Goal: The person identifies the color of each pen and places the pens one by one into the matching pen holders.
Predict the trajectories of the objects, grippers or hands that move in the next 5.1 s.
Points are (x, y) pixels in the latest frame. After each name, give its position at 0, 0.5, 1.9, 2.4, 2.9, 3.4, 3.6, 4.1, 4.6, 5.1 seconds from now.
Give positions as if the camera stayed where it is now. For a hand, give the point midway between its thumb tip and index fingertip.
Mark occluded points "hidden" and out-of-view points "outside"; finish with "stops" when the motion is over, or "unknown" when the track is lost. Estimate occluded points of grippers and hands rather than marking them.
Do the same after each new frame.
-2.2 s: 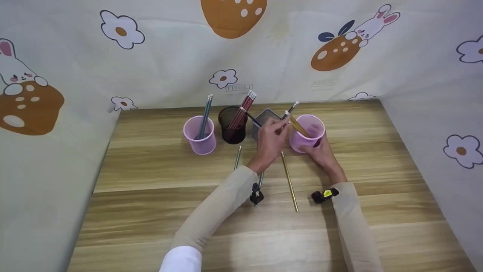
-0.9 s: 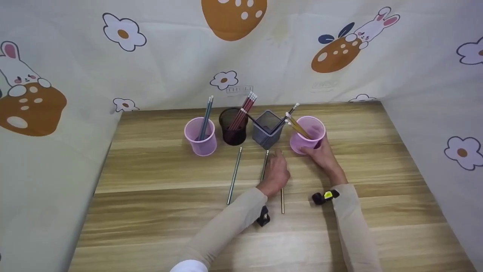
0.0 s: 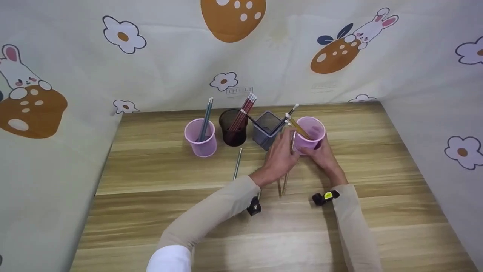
gold pencil: (288, 165) (294, 122) (299, 130) (299, 129) hidden hidden hidden hidden hidden hidden
left hand: (293, 144) (284, 102) (291, 124) (286, 123) (257, 127) (211, 129) (197, 131) (188, 138) (199, 139) (201, 139)
right hand: (304, 139) (303, 140) (304, 140) (304, 140) (308, 148) (291, 159) (282, 159) (267, 160) (262, 158) (261, 162)

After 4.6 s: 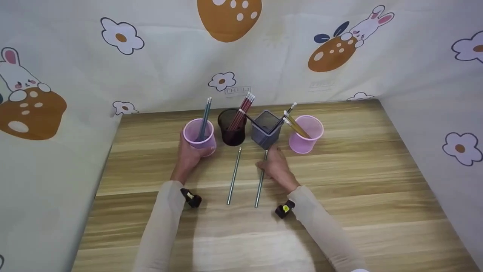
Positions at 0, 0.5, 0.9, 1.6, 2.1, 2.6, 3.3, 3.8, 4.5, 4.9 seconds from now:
teal pencil: (261, 179) (263, 183) (259, 178) (224, 127) (210, 111) (207, 122) (208, 122) hidden hidden hidden
right hand: (261, 157) (260, 161) (249, 152) (216, 107) (214, 88) (207, 106) (212, 105) (221, 128) (232, 158) (232, 157)

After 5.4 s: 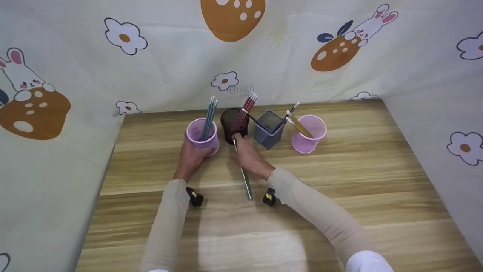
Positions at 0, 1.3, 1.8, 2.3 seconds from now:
teal pencil: (242, 169) (216, 107) (213, 117) (212, 122)
right hand: (230, 149) (221, 85) (217, 98) (214, 107)

